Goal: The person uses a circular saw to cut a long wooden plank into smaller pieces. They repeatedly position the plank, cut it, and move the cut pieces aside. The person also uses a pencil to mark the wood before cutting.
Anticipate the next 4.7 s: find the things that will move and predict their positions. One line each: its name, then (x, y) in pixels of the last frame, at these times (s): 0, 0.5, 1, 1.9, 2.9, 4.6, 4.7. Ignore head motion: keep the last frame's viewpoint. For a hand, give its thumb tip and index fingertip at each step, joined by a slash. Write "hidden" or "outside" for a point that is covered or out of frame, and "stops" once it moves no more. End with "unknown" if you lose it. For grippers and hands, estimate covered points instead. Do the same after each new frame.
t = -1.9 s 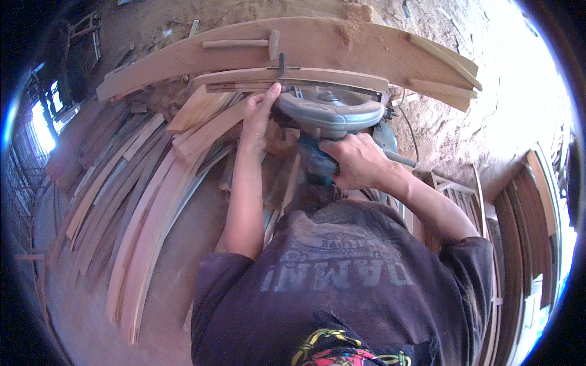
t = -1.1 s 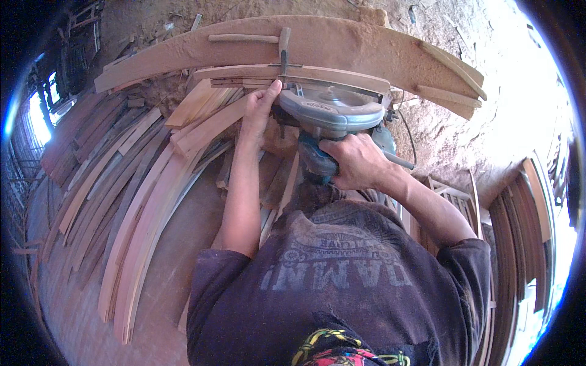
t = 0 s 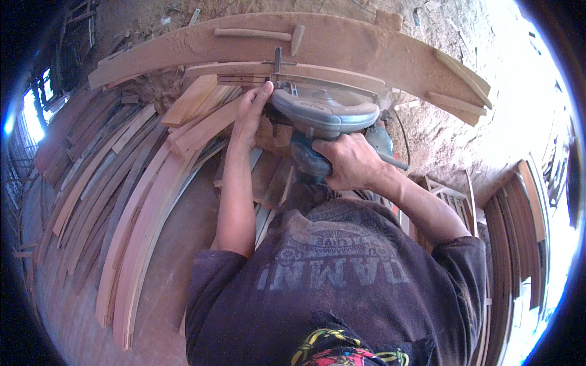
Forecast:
teal and silver circular saw: (320, 122) (318, 121) (317, 120) (316, 120) (313, 118) (298, 116) (297, 115)
left hand: (266, 84)/(272, 90) (264, 88)/(269, 88) (272, 107)/(266, 88) (271, 102)/(265, 88) (269, 103)/(262, 89) (257, 102)/(252, 89) (256, 101)/(252, 88)
right hand: (331, 171)/(325, 155) (326, 171)/(318, 154) (326, 169)/(316, 153) (326, 168)/(316, 151) (324, 165)/(315, 148) (304, 164)/(297, 147) (303, 163)/(296, 147)

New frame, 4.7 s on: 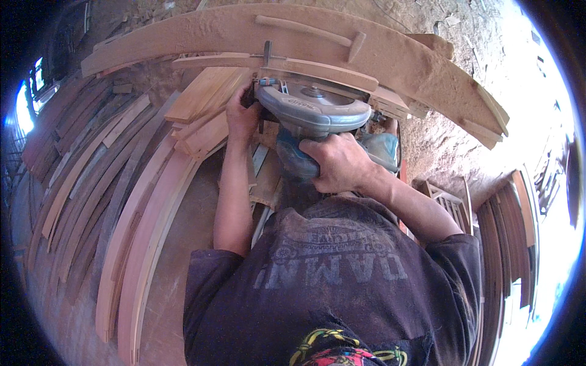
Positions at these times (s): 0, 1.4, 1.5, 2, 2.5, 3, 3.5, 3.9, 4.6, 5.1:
teal and silver circular saw: (309, 119) (288, 117) (286, 117) (265, 113) (204, 105) (238, 128) (460, 218) (471, 229) (478, 219) (521, 176)
left hand: (262, 99)/(258, 84) (244, 99)/(238, 83) (242, 99)/(237, 84) (223, 100)/(220, 83) (167, 106)/(162, 92) (187, 110)/(172, 87) (298, 94)/(271, 58) (318, 100)/(278, 53) (332, 100)/(290, 58) (349, 99)/(311, 66)
right hand: (316, 175)/(309, 156) (292, 172)/(284, 152) (290, 171)/(281, 152) (267, 167)/(261, 150) (212, 156)/(203, 140) (254, 200)/(243, 178) (433, 245)/(444, 238) (472, 236)/(471, 234) (486, 224)/(481, 230) (532, 175)/(527, 185)

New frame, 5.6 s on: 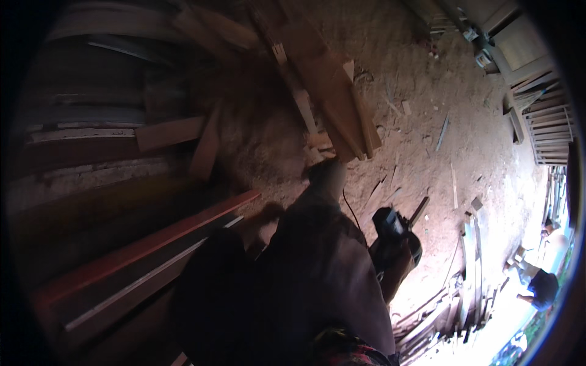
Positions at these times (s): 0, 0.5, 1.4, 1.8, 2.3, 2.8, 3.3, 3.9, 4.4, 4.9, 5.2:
teal and silver circular saw: (396, 240) (394, 264) (441, 200) (451, 152) (442, 93) (437, 61) (400, 19) outside outside outside outside
left hand: (287, 214)/(286, 205) (295, 200)/(293, 199) (367, 126)/(364, 125) (371, 129)/(368, 129) (356, 136)/(351, 143) (323, 96)/(319, 103) (258, 28)/(235, 34) (269, 34)/(254, 43) (279, 40)/(265, 50) (275, 35)/(264, 43) (272, 34)/(258, 39)
right hand: (413, 242)/(404, 250) (408, 259)/(401, 265) (451, 197)/(444, 203) (460, 144)/(456, 152) (442, 88)/(439, 94) (435, 59)/(440, 65) (409, 17)/(408, 21) outside outside outside outside

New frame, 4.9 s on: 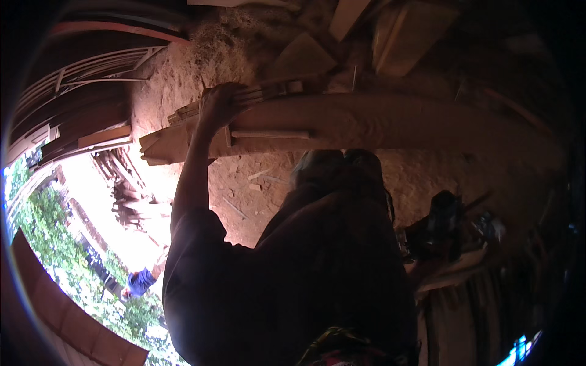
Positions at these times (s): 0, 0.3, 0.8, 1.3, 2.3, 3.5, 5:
teal and silver circular saw: (440, 227) (435, 226) (435, 161) (457, 125) (455, 111) (459, 114) (459, 114)
dusty hammer: (263, 135) (263, 135) (263, 135) (263, 135) (294, 128) (317, 49) (309, 47)
left hand: (248, 105)/(243, 89) (248, 103)/(244, 84) (246, 106)/(224, 91) (297, 154)/(291, 150) (342, 115)/(343, 111) (298, 119)/(302, 120) (317, 112)/(315, 105)
right hand: (453, 240)/(452, 236) (448, 248)/(454, 244) (442, 180)/(451, 170) (460, 139)/(465, 124) (470, 137)/(469, 114) (371, 82)/(371, 66) (332, 64)/(330, 64)

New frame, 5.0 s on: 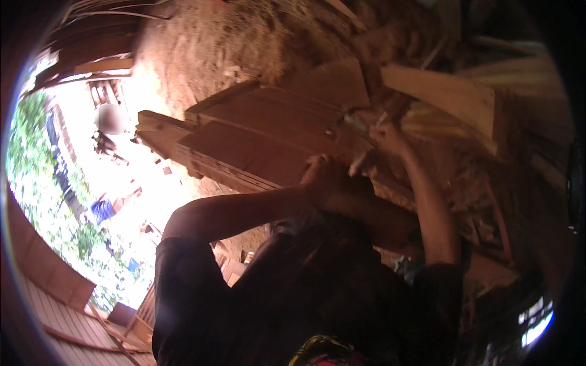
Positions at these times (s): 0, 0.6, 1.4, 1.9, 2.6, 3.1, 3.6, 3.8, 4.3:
dusty hammer: (359, 124) (362, 125) (348, 139) (360, 127) (398, 125) (370, 231) (373, 218) stops
small wooden wedge: (362, 165) (362, 165) (362, 165) (362, 165) (362, 165) (307, 209) (283, 230) (302, 218) (321, 206)
short wooden block: hidden hidden hidden hidden hidden hidden (297, 216) (313, 197) (313, 204)
left hand: (329, 180)/(331, 168) (328, 175)/(331, 164) (325, 175)/(330, 165) (327, 176)/(332, 167) (328, 180)/(338, 166) (302, 202)/(318, 188) (282, 226)/(284, 218) (303, 213)/(300, 206) (319, 202)/(309, 190)
right hand: (368, 132)/(366, 125) (370, 134)/(367, 129) (367, 142)/(365, 138) (367, 142)/(365, 139) (413, 155)/(413, 138) (383, 253)/(388, 234) (388, 233)/(395, 216) (391, 230)/(397, 214) (390, 231)/(400, 217)

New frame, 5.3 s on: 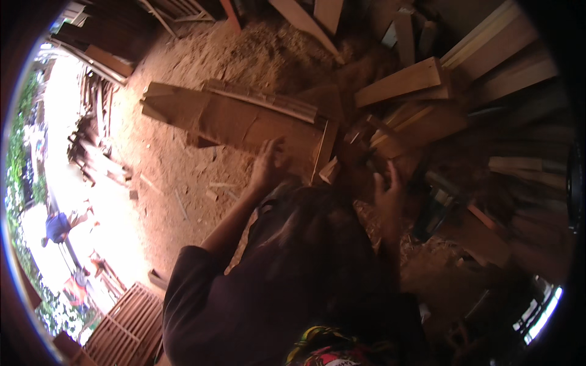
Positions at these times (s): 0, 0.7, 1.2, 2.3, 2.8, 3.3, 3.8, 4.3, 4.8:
dusty hammer: (374, 156) hidden hidden (385, 180) stops
wooden board with slotted end: (293, 109) (303, 115) (291, 78) outside outside outside (314, 5) outside outside
wooden board with slotted end: (236, 92) (236, 92) (236, 92) (236, 92) (254, 97) (253, 105) stops
left hand: (291, 159)/(285, 135) (297, 125)/(298, 118) (277, 99)/(280, 68) outside (287, 105)/(278, 101) (290, 113)/(277, 113) (288, 113)/(276, 113) (288, 111)/(276, 111) (285, 110)/(274, 108)
right hand: (376, 174)/(389, 161) (305, 125)/(312, 113) (302, 120)/(307, 93) unknown

